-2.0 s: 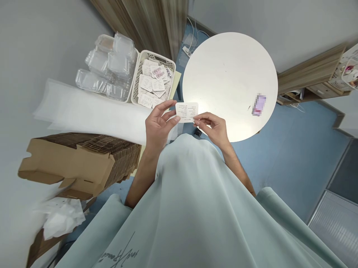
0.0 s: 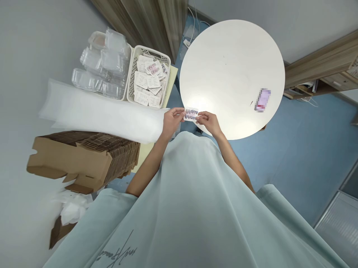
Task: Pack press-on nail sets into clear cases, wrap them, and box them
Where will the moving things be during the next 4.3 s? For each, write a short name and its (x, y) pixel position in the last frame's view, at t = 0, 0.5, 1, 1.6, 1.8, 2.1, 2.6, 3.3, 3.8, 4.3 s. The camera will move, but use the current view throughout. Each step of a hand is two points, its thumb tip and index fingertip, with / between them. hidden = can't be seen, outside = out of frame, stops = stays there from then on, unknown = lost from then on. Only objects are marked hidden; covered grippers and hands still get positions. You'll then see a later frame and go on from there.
clear plastic case: (83, 78) (83, 78) (83, 78) (83, 78) (83, 78) (83, 78) (83, 77) (155, 110) (198, 116) (206, 118)
left hand: (187, 111)/(185, 110) (190, 114)/(190, 109) (179, 117)/(179, 113) (141, 100)/(141, 97) (123, 90)/(117, 86) (103, 85)/(76, 70) (98, 85)/(70, 73) (161, 119)/(157, 101) (202, 129)/(200, 110) (209, 134)/(207, 112)
right hand: (192, 116)/(197, 116) (201, 116)/(202, 116) (202, 116)/(202, 116) (173, 103)/(175, 102) (160, 101)/(164, 100) (148, 100)/(156, 101) (153, 104)/(160, 105) (153, 117)/(156, 98) (194, 126)/(193, 107) (202, 130)/(201, 109)

